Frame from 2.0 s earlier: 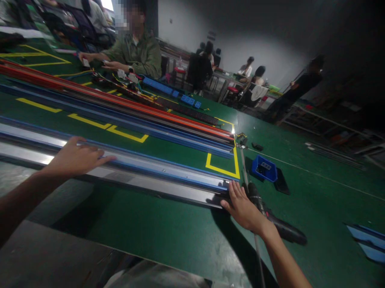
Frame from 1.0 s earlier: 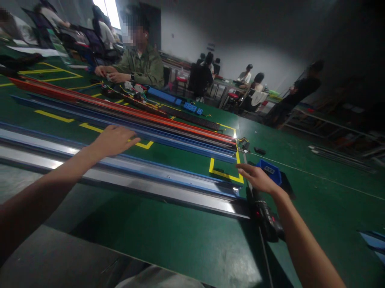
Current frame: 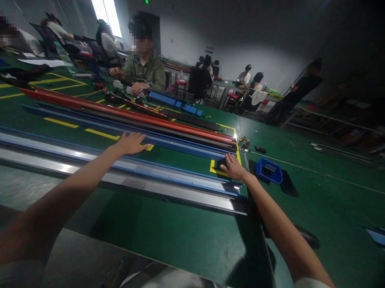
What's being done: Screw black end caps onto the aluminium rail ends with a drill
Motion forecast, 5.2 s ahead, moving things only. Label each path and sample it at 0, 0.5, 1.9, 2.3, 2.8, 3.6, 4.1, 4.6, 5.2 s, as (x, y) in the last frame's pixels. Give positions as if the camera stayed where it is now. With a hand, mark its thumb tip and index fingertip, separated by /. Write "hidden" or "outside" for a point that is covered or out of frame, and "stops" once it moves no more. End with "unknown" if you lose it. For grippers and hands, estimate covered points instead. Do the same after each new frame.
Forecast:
blue aluminium rail: (132, 134) (132, 137) (130, 148) (129, 151) (131, 154) (129, 156) (134, 157) stops
left hand: (150, 145)/(146, 136) (147, 148)/(145, 138) (142, 149)/(139, 148) (140, 150)/(137, 148) unknown
right hand: (220, 166)/(225, 155) (221, 169)/(227, 159) (222, 178)/(229, 167) (224, 179)/(228, 172) (226, 180)/(229, 180) (228, 181)/(228, 181) (250, 187)/(247, 176) (247, 205)/(244, 202) (246, 208)/(244, 208)

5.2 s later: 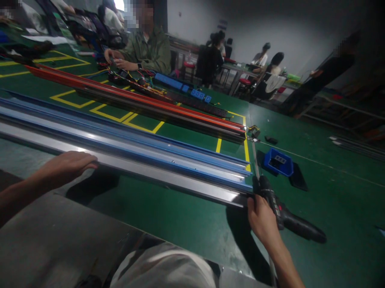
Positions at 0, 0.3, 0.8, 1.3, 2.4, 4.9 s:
black and silver aluminium rail: (123, 166) (124, 162) (124, 149) (131, 131) (133, 117) (147, 121)
left hand: (92, 165)/(96, 167) (84, 164)/(90, 166) (80, 147)/(81, 146) (94, 124)/(96, 126) (123, 119)/(123, 120) (141, 122)/(139, 120)
right hand: (250, 197)/(248, 197) (255, 196)/(256, 195) (260, 185)/(259, 185) (263, 165)/(261, 169) (248, 147)/(248, 150) (238, 148)/(241, 147)

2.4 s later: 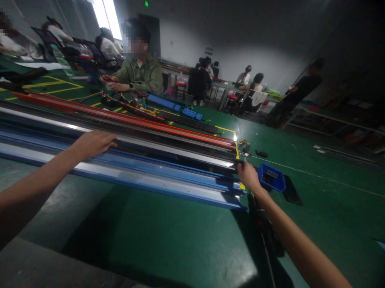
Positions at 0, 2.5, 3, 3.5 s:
black and silver aluminium rail: (123, 140) (143, 141) (138, 142) (146, 140)
left hand: (113, 143)/(113, 143) (132, 143)/(131, 141) (133, 142)/(131, 138) (136, 142)/(133, 137)
right hand: (240, 164)/(240, 167) (231, 164)/(234, 162) unknown

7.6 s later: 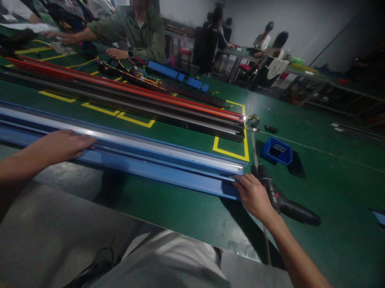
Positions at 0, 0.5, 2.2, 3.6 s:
blue rail with silver channel: (123, 142) (123, 142) (125, 133) (131, 120)
left hand: (81, 146)/(95, 143) (93, 149)/(102, 146) (124, 137)/(128, 126) (133, 128)/(137, 113)
right hand: (235, 181)/(231, 180) (234, 182)/(230, 181) (222, 163)/(226, 145) (221, 151)/(227, 133)

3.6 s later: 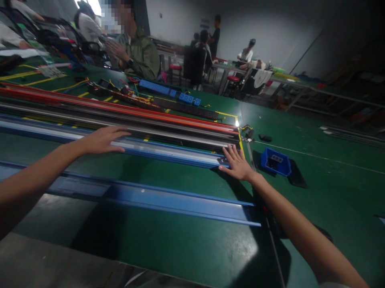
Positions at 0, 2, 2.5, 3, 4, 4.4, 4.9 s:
blue aluminium rail: (117, 194) (107, 195) (107, 189) (104, 174) (109, 179) (113, 180) (94, 176)
black end cap: (276, 158) (276, 158) (276, 158) (276, 158) hidden hidden (286, 156)
right hand: (219, 167)/(223, 148) (201, 230)/(205, 188) (196, 212)/(204, 185) (193, 190)/(197, 171) (252, 166)/(249, 163) (278, 161)/(278, 154) (281, 156)/(281, 155)

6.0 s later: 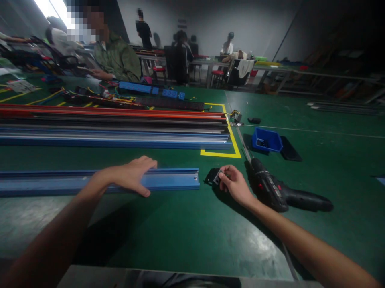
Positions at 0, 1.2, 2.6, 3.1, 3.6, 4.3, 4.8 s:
black end cap: (214, 177) (217, 167) (192, 175) (189, 174) (187, 173) hidden hidden
left hand: (147, 194)/(153, 173) (197, 191)/(196, 173) (188, 188)/(189, 169) (191, 186)/(193, 165) (191, 184)/(193, 168) (211, 181)/(212, 176) (211, 181)/(211, 182)
right hand: (219, 172)/(222, 173) (222, 166)/(227, 170) (192, 185)/(195, 185) (191, 188)/(193, 189) (213, 167)/(210, 169) (283, 192)/(271, 174) (285, 203)/(273, 183)

